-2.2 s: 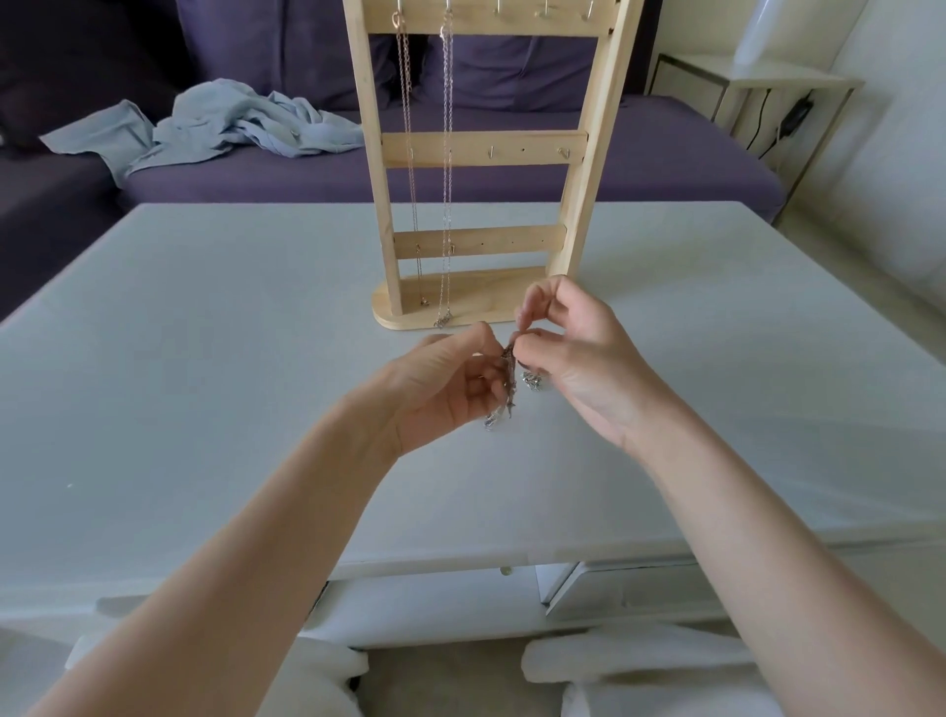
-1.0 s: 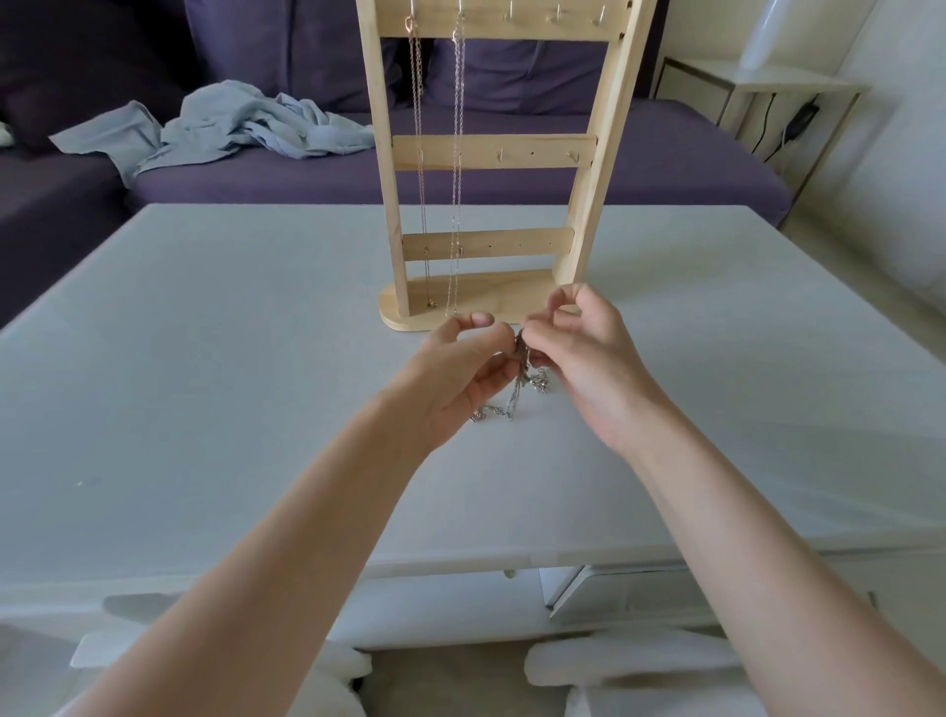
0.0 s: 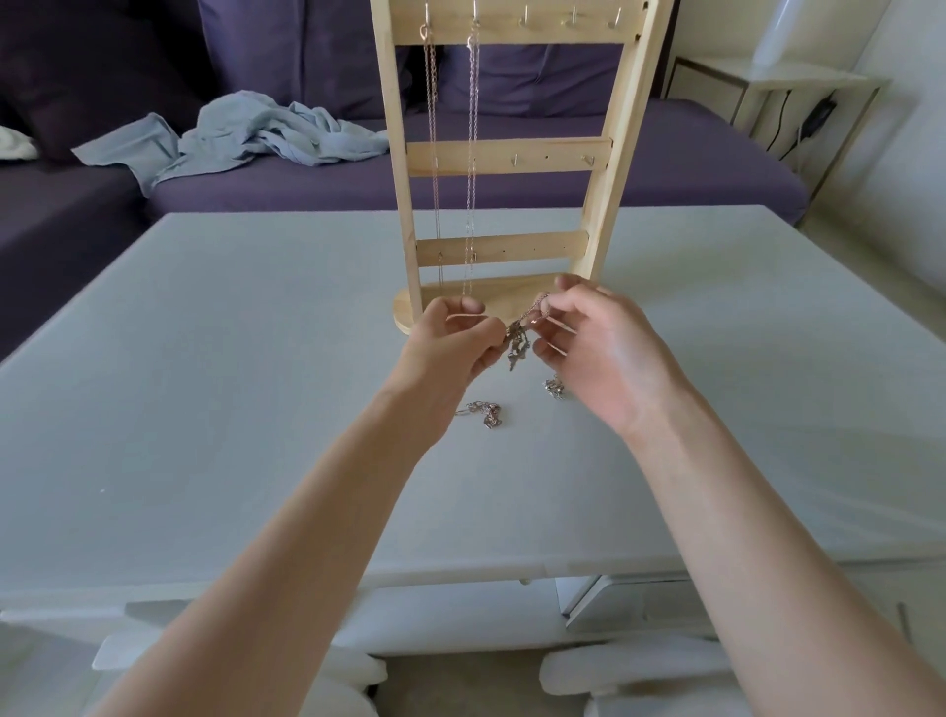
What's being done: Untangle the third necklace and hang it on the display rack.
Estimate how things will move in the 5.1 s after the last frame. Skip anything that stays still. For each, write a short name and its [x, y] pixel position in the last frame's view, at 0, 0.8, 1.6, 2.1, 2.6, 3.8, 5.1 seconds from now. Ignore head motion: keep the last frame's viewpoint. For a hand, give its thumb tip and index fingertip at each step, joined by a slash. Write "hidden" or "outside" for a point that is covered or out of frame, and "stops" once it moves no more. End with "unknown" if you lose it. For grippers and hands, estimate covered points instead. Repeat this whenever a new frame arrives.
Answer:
silver chain necklace with flower pendant: [517, 340] [525, 353] [506, 311] [511, 389] [542, 346] [504, 384] [521, 379]
left hand: [499, 329]/[485, 309] [517, 367]/[517, 360] [487, 301]/[492, 301] [481, 335]/[466, 336] [527, 387]/[539, 391] [485, 352]/[518, 340] [468, 368]/[497, 354]
right hand: [542, 300]/[557, 281] [534, 309]/[540, 327] [549, 287]/[545, 299] [507, 361]/[516, 372] [575, 294]/[582, 277] [501, 388]/[499, 392] [522, 366]/[518, 363]

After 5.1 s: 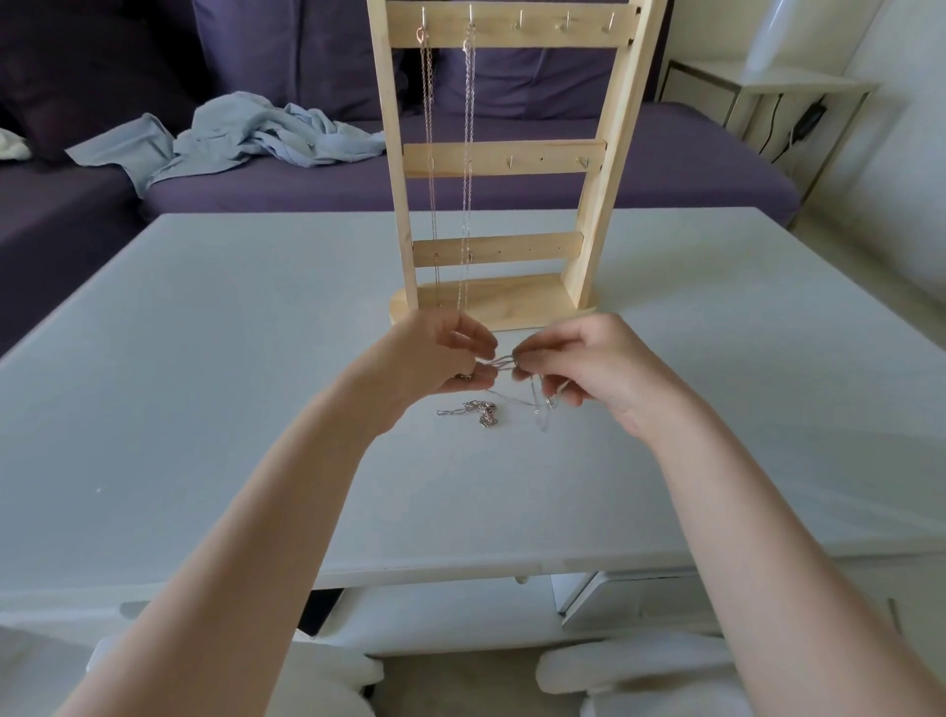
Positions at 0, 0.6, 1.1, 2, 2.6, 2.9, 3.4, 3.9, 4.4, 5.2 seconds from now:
silver chain necklace with flower pendant: [517, 378] [493, 360] [504, 361] [496, 362] [521, 391] [521, 390] [520, 392] [516, 397] [514, 399] [525, 395]
left hand: [465, 368]/[494, 353] [493, 319]/[489, 306] [488, 338]/[492, 307] [457, 350]/[468, 343] [509, 339]/[519, 330] [519, 346]/[520, 336] [502, 335]/[515, 335] [521, 345]/[519, 339] [501, 360]/[498, 363] [523, 357]/[526, 370]
right hand: [518, 366]/[514, 363] [503, 365]/[495, 350] [512, 349]/[508, 330] [560, 333]/[554, 332] [525, 347]/[513, 330] [517, 343]/[522, 332] [521, 335]/[518, 346] [511, 362]/[511, 370] [507, 355]/[512, 362] [523, 335]/[549, 350]

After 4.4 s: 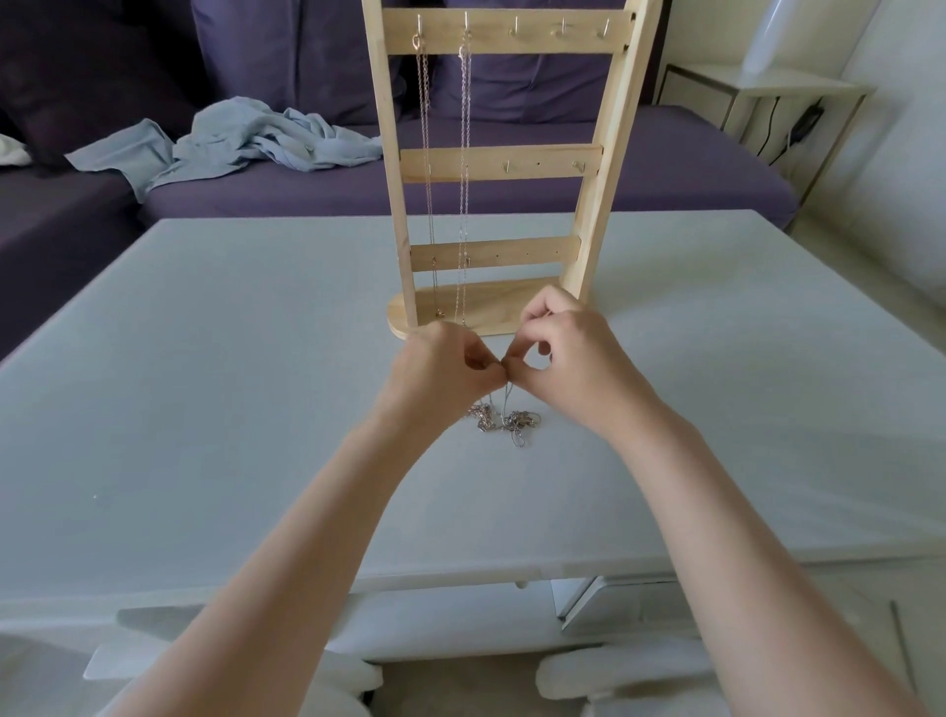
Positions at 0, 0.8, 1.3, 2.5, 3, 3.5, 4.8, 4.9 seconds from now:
silver chain necklace with flower pendant: [511, 404] [522, 400] [513, 385] [502, 383] [504, 390] [520, 383] [532, 367] [548, 350]
left hand: [498, 364]/[495, 368] [521, 361]/[523, 375] [509, 329]/[501, 338] [497, 315]/[512, 309] [502, 338]/[517, 335] [506, 322]/[518, 335] [531, 319]/[554, 322] [541, 325]/[555, 331]
right hand: [504, 360]/[509, 366] [520, 340]/[546, 355] [513, 327]/[512, 328] [505, 333]/[499, 338] [513, 344]/[514, 351] [535, 323]/[546, 318] [542, 293]/[531, 306] [533, 274]/[525, 295]

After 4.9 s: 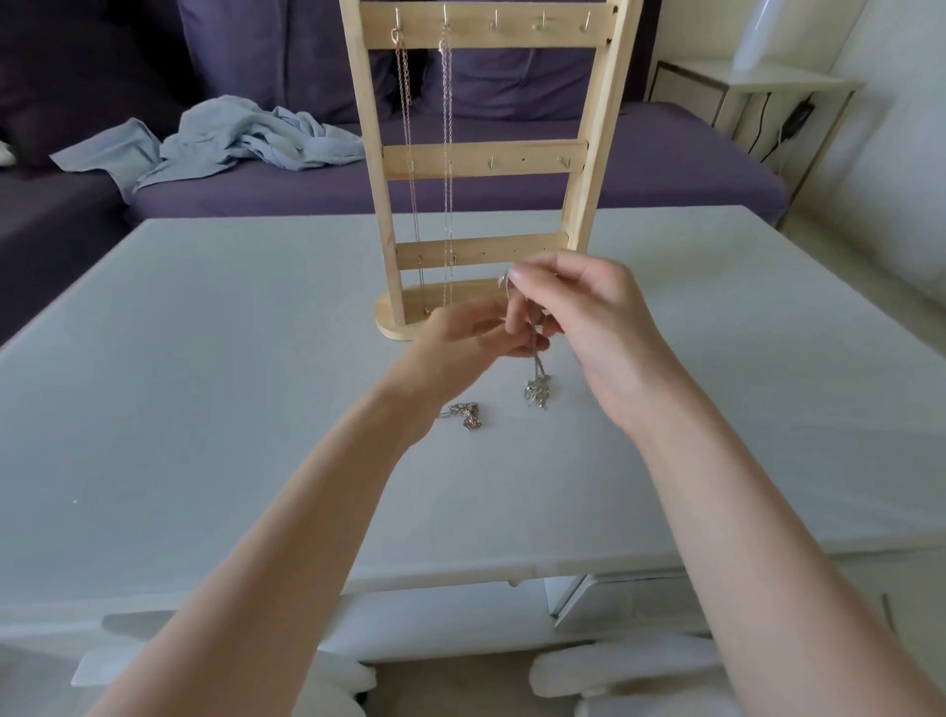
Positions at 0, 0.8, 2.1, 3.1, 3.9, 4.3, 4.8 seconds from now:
silver chain necklace with flower pendant: [532, 349] [519, 337] [570, 344] [532, 376] [470, 355] [481, 351] [474, 324]
left hand: [526, 324]/[540, 329] [470, 307]/[468, 304] [494, 382]/[504, 375] [505, 356]/[507, 338] [437, 295]/[446, 294] [484, 284]/[500, 278] [476, 247]/[490, 239]
right hand: [516, 272]/[507, 293] [578, 269]/[572, 227] [662, 242]/[687, 192] [515, 355]/[513, 351] [530, 355]/[519, 343] [511, 345]/[500, 327] [464, 320]/[466, 318]

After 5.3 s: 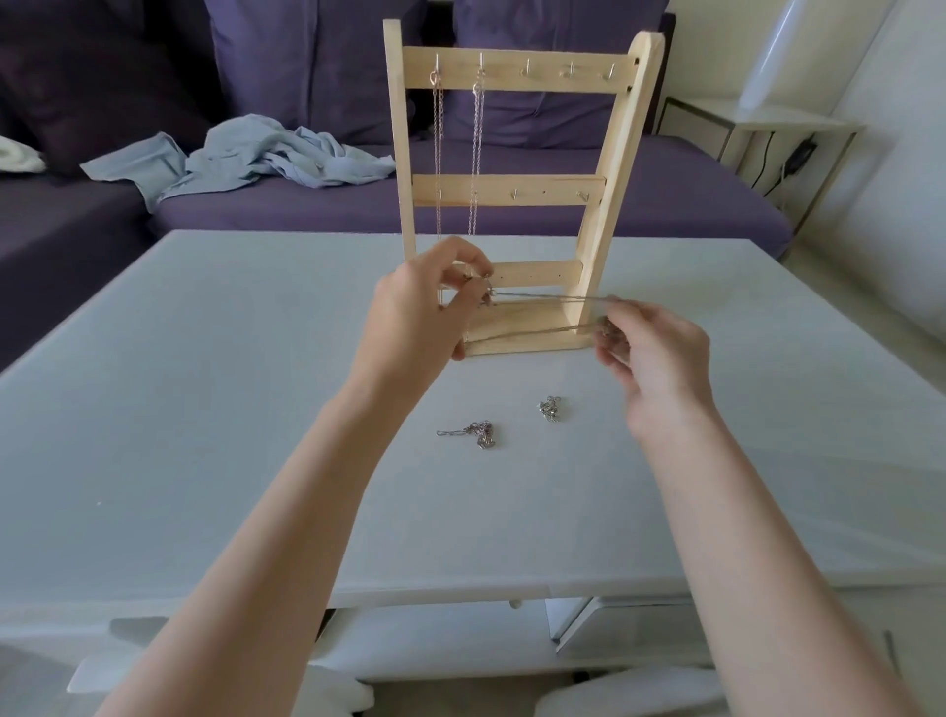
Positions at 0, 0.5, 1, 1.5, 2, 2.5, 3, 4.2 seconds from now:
silver chain necklace with flower pendant: [540, 315] [530, 342] [548, 442] [514, 419] [512, 408] [512, 403] [509, 402] [503, 409]
left hand: [474, 279]/[488, 279] [459, 296]/[471, 292] [548, 428]/[547, 404] [526, 365]/[534, 394] [535, 363]/[552, 369] [536, 352]/[552, 374] [538, 342]/[559, 364] [538, 338]/[548, 347]
right hand: [602, 310]/[604, 311] [587, 328]/[590, 335] [540, 393]/[547, 394] [559, 371]/[554, 383] [578, 335]/[571, 328] [571, 325]/[562, 314] [565, 317]/[557, 308] [543, 325]/[549, 294]

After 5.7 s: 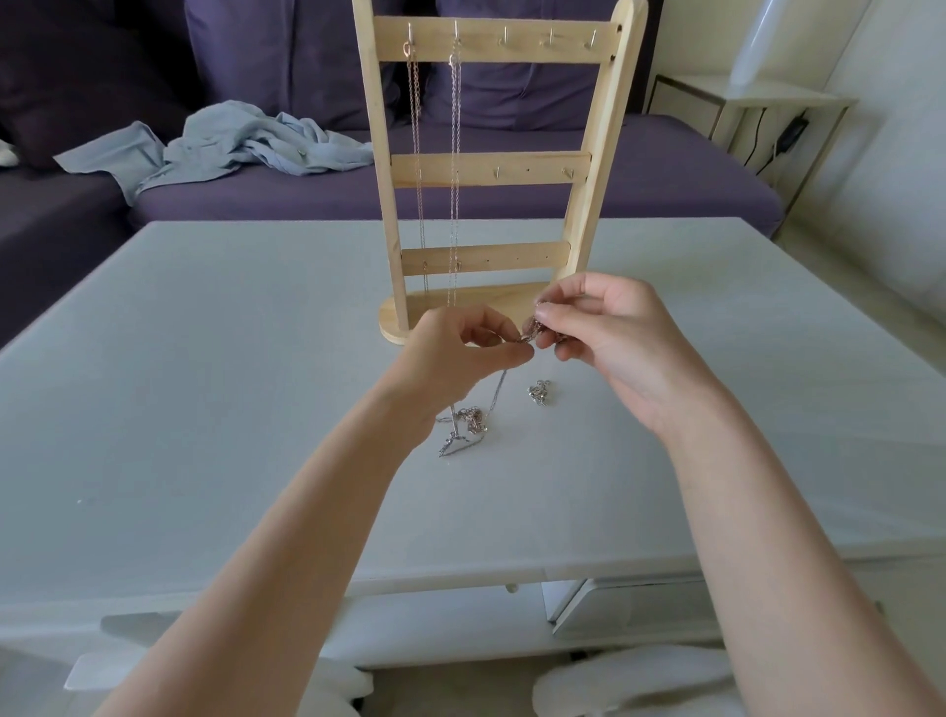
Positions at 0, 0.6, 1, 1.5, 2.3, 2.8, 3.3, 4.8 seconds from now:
silver chain necklace with flower pendant: [488, 392] [490, 391] [497, 399] [504, 396] [524, 381] [511, 406] stops
left hand: [530, 349]/[515, 348] [532, 336]/[546, 341] [538, 329]/[537, 338] [524, 324]/[527, 332] [490, 292]/[492, 307] [536, 338]/[528, 339] [549, 316]/[550, 328] [510, 316]/[532, 336]
right hand: [536, 312]/[534, 310] [535, 300]/[539, 298] [535, 312]/[543, 307] [525, 335]/[527, 325] [554, 300]/[565, 326] [539, 317]/[537, 324] [527, 296]/[536, 296] [540, 293]/[531, 312]

